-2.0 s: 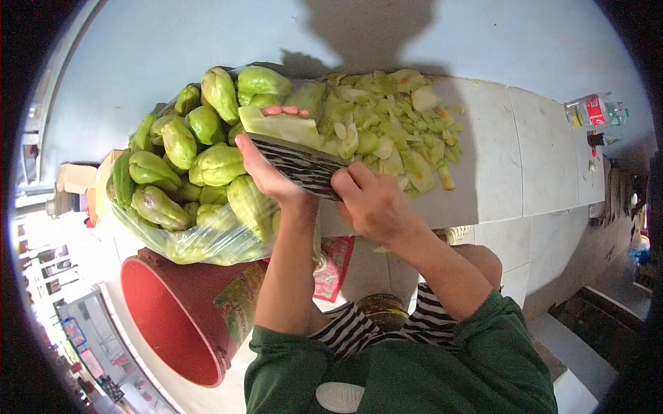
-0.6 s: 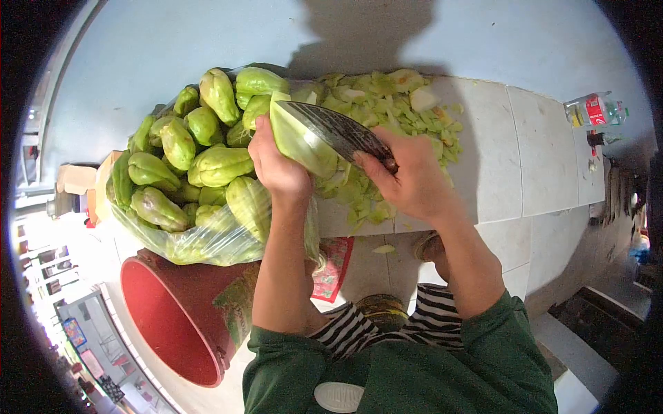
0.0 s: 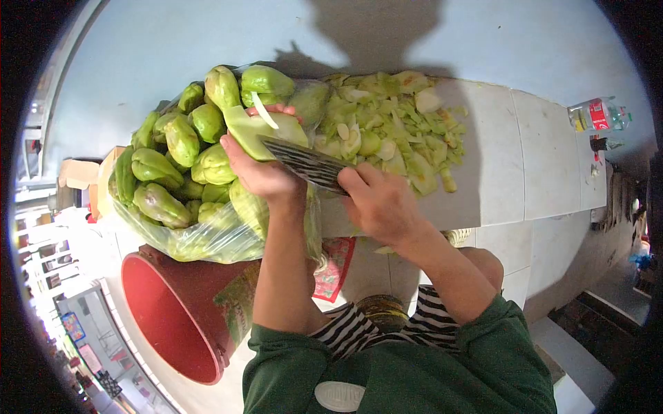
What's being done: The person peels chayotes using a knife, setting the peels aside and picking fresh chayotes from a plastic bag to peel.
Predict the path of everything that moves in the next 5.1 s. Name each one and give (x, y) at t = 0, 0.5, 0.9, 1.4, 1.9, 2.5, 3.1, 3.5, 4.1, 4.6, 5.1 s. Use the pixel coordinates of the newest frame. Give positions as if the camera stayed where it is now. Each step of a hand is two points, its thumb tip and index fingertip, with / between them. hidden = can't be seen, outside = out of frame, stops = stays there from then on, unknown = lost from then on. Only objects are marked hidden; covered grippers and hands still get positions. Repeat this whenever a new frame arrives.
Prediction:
striped kitchen knife: (314, 167) (310, 167) (337, 151) (356, 133) (326, 153) (321, 166) (339, 130) (343, 130) (328, 158) (323, 164) (335, 143)
pale peeled chayote piece: (265, 132) (252, 136) (264, 132) (254, 140) (260, 126) (275, 124) (269, 131) (257, 129) (277, 118) (275, 120) (272, 123)
left hand: (221, 141)/(257, 110) (207, 146)/(245, 107) (216, 134)/(250, 104) (208, 131)/(245, 108) (218, 124)/(239, 115) (265, 144)/(257, 129) (280, 153)/(256, 137) (250, 152)/(234, 130) (276, 146)/(263, 134) (272, 145)/(262, 132) (273, 142)/(259, 130)
right hand: (345, 194)/(345, 181) (346, 195)/(347, 184) (353, 178)/(361, 174) (362, 159)/(377, 164) (349, 178)/(359, 175) (353, 196)/(352, 180) (361, 162)/(364, 151) (365, 155)/(372, 151) (355, 192)/(354, 173) (354, 194)/(355, 178) (359, 179)/(362, 165)

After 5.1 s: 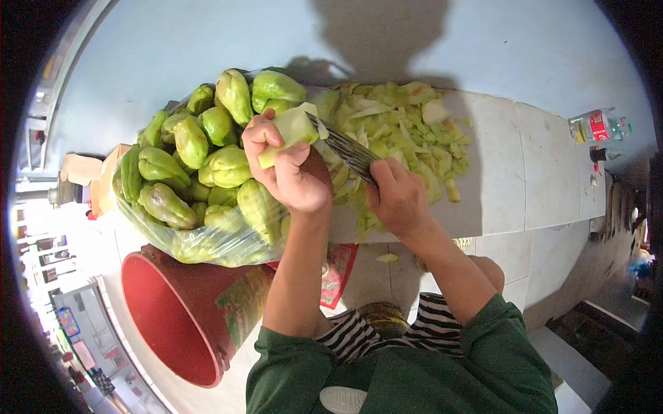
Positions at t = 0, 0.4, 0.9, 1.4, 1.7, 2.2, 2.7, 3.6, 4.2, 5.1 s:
striped kitchen knife: (348, 151) (355, 134) (346, 159) (353, 133) (349, 144) (378, 121) (380, 119) (397, 122) (401, 120) (435, 113)
pale peeled chayote piece: (292, 129) (291, 130) (296, 126) (297, 127) (299, 129) (296, 129) (285, 150) (296, 152) (303, 154) (202, 334)
left hand: (293, 148)/(278, 135) (292, 152)/(272, 138) (304, 153)/(282, 137) (300, 154)/(277, 137) (304, 157)/(281, 140) (259, 150)/(266, 119) (230, 132)/(277, 112) (354, 167)/(366, 112) (290, 124)/(316, 112) (201, 328)/(203, 319)
right hand: (371, 187)/(374, 174) (371, 165)/(378, 161) (369, 192)/(371, 177) (373, 166)/(378, 158) (368, 183)/(372, 171) (389, 144)/(395, 142) (388, 143)/(401, 147) (408, 155)/(402, 127) (422, 157)/(420, 129) (440, 151)/(447, 130)

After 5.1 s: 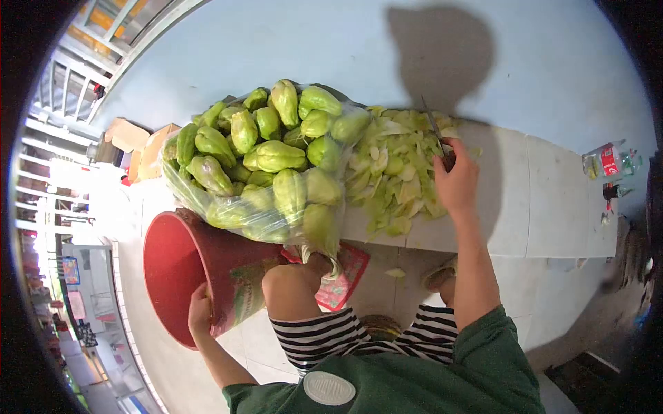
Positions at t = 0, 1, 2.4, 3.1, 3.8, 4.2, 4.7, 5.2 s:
striped kitchen knife: (435, 129) (452, 118) (373, 158) (363, 160) (360, 168) (396, 138) (390, 130) (375, 157)
green chayote with brown blemishes: (243, 131) (248, 123) (362, 136) (355, 131) (354, 131) (348, 138) (341, 129) (349, 131)
left hand: (211, 287)/(215, 281) (257, 136)/(235, 115) (371, 151)/(354, 127) (357, 143)/(339, 124) (356, 143)/(339, 122) (360, 148)/(334, 126) (354, 137)/(342, 120) (364, 143)/(343, 120)
right hand: (437, 160)/(445, 144) (447, 149)/(461, 127) (392, 180)/(390, 160) (385, 184)/(383, 157) (382, 192)/(376, 162) (412, 167)/(412, 147) (402, 156)/(408, 143) (395, 182)/(393, 154)

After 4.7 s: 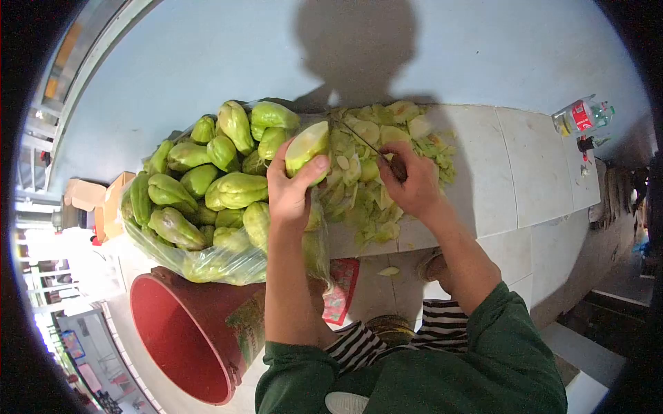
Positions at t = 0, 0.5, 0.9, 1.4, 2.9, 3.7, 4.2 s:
striped kitchen knife: (364, 140) (354, 176) (365, 147) (350, 170) (364, 145) (356, 183) (362, 170)
green chayote with brown blemishes: (308, 152) (317, 152) (317, 165) (297, 157) (319, 168) (318, 148) (326, 146)
left hand: (328, 161)/(307, 140) (340, 164)/(308, 140) (332, 176)/(314, 141) (267, 158)/(293, 135) (283, 147)/(326, 147) (303, 158)/(315, 152) (293, 161)/(320, 149)
right hand: (383, 166)/(386, 150) (382, 199)/(375, 170) (381, 168)/(386, 156) (379, 190)/(375, 169) (384, 170)/(385, 155) (376, 203)/(371, 169) (385, 191)/(384, 163)

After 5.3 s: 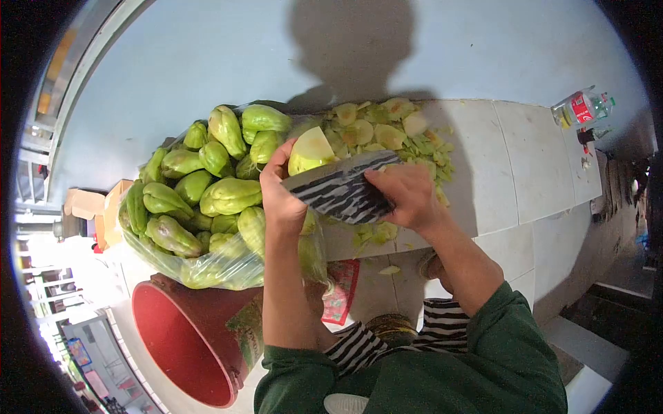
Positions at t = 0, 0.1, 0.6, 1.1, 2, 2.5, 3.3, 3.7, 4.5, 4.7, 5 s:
striped kitchen knife: (342, 188) (340, 196) (369, 131) (372, 131) (454, 97) (420, 107) (336, 186) (340, 191) (390, 116) (369, 125) (356, 150)
green chayote with brown blemishes: (311, 153) (314, 155) (299, 161) (269, 161) hidden hidden hidden hidden hidden hidden hidden
large ridged green chayote: (230, 196) (230, 196) (230, 196) (230, 196) (230, 196) (211, 216) (343, 156) (362, 150) (296, 169) (256, 183) (279, 202)
left hand: (327, 166)/(307, 138) (329, 167)/(310, 139) (273, 185)/(299, 135) (235, 156)/(290, 139) (227, 199)/(209, 179) (234, 210)/(211, 186) (328, 179)/(304, 150) (325, 170)/(309, 144) (262, 161)/(279, 146) (235, 175)/(270, 148) (265, 181)/(283, 159)
right hand: (374, 208)/(369, 173) (376, 212)/(366, 178) (382, 153)/(391, 149) (383, 154)/(394, 149) (456, 122)/(464, 130) (425, 131)/(436, 136) (369, 209)/(364, 178) (375, 208)/(368, 183) (391, 151)/(397, 140) (387, 154)/(393, 148) (377, 174)/(381, 158)

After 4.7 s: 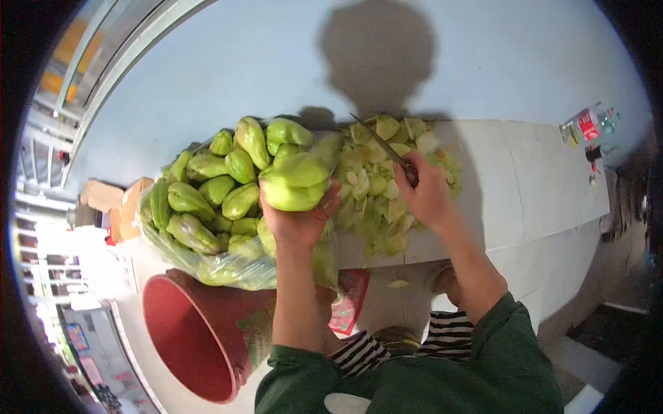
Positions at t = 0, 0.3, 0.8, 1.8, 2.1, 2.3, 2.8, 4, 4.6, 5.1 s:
striped kitchen knife: (383, 144) (371, 166) (353, 208) (374, 168) (383, 150) (373, 156) (355, 202) (382, 155) (359, 202) (378, 165)
large ridged green chayote: (296, 181) (311, 197) (330, 178) (344, 197) (308, 193) (276, 200) (321, 179) (325, 190) (347, 175) (327, 186)
left hand: (262, 180)/(295, 159) (289, 188)/(305, 170) (319, 209)/(312, 168) (328, 219)/(323, 173) (283, 210)/(282, 149) (277, 215)/(303, 166) (343, 200)/(319, 168) (347, 210)/(325, 170) (354, 206)/(326, 166) (349, 204)/(307, 159)
right hand: (398, 170)/(404, 165) (389, 187)/(393, 173) (383, 226)/(377, 198) (395, 187)/(399, 177) (396, 170)/(404, 168) (390, 177)/(399, 171) (383, 218)/(376, 192) (402, 176)/(407, 171) (386, 216)/(385, 195) (395, 186)/(399, 170)

